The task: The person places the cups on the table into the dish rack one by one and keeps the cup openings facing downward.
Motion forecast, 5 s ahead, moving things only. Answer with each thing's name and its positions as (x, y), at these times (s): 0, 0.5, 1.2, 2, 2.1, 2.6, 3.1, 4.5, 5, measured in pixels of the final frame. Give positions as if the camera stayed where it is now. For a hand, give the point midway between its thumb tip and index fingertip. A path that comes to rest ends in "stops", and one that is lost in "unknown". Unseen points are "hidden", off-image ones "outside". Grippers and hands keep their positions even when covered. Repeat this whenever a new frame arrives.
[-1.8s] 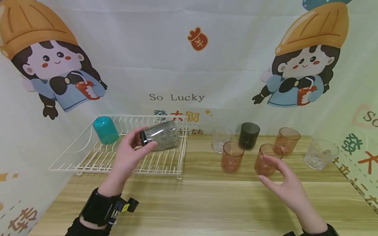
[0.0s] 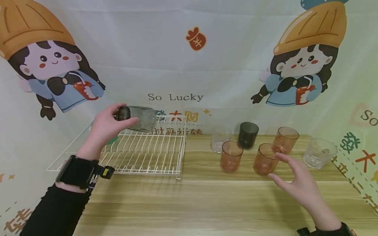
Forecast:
smoky gray faceted glass: (138, 119) (135, 117) (131, 118) (127, 123) (126, 124) (125, 127) (126, 128) (132, 130) (129, 130)
left hand: (132, 111) (131, 111) (127, 112) (123, 118) (122, 118) (122, 120) (124, 122) (129, 124) (129, 117)
right hand: (261, 161) (266, 162) (266, 164) (263, 165) (263, 165) (260, 164) (257, 162) (257, 149) (257, 146)

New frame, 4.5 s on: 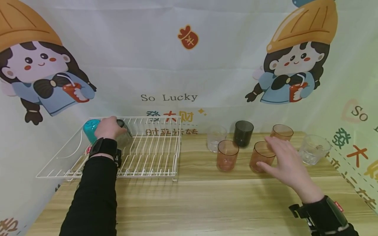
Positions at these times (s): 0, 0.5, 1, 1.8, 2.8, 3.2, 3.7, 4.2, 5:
left hand: (122, 126) (122, 119) (129, 114) (136, 123) (138, 135) (139, 138) (142, 141) (145, 145) (150, 148)

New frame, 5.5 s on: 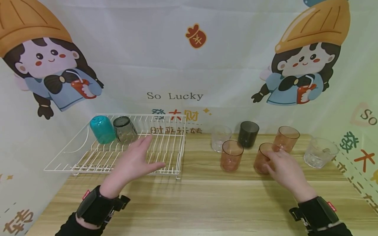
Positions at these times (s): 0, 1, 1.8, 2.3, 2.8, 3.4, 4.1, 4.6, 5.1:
translucent pink cup: (266, 159) (269, 161) (272, 152) (268, 147) (260, 144) (245, 144) (234, 145) (227, 147) (221, 149)
left hand: (157, 146) (166, 147) (172, 146) (177, 146) (182, 147) (189, 147) (196, 149) (201, 150) (206, 151)
right hand: (255, 156) (261, 160) (264, 154) (263, 150) (256, 148) (245, 150) (236, 150) (231, 152) (226, 152)

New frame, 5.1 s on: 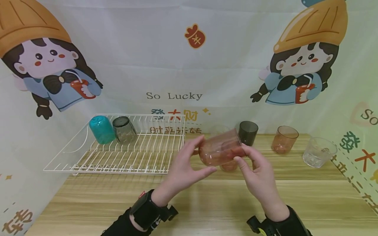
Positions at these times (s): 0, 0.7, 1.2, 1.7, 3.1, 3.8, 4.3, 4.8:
translucent pink cup: (220, 148) (218, 149) (213, 148) (205, 143) (178, 129) (168, 121) (164, 118) (161, 118)
left hand: (205, 150) (203, 149) (198, 147) (190, 142) (167, 128) (158, 118) (155, 114) (153, 113)
right hand: (225, 152) (224, 153) (224, 153) (226, 152) (235, 158) (239, 160) (242, 161) (246, 161)

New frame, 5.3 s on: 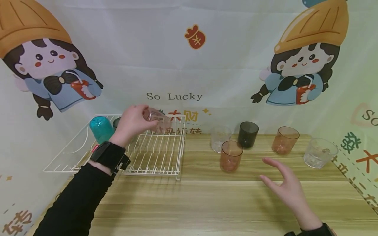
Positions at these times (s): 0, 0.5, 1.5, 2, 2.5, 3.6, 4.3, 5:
translucent pink cup: (158, 120) (153, 124) (148, 130) stops
left hand: (151, 116) (151, 121) (149, 128) (152, 130) (150, 127) (150, 116) (150, 117) (158, 127)
right hand: (252, 164) (257, 165) (274, 158) (278, 157) (282, 152) (286, 145) (292, 143) (299, 143)

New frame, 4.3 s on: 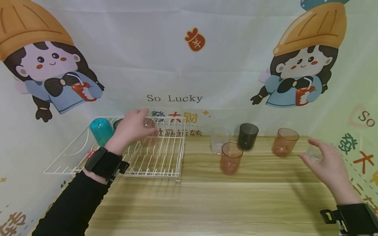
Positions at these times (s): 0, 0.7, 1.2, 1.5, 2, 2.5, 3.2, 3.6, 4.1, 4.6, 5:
left hand: (150, 119) (158, 129) (157, 134) (157, 138) (157, 143) (160, 148) (165, 154) (170, 156) (174, 157) (178, 156) (181, 155)
right hand: (292, 145) (299, 145) (303, 146) (304, 148) (302, 149) (300, 150) (296, 151) (300, 152) (303, 156) (307, 157) (302, 154)

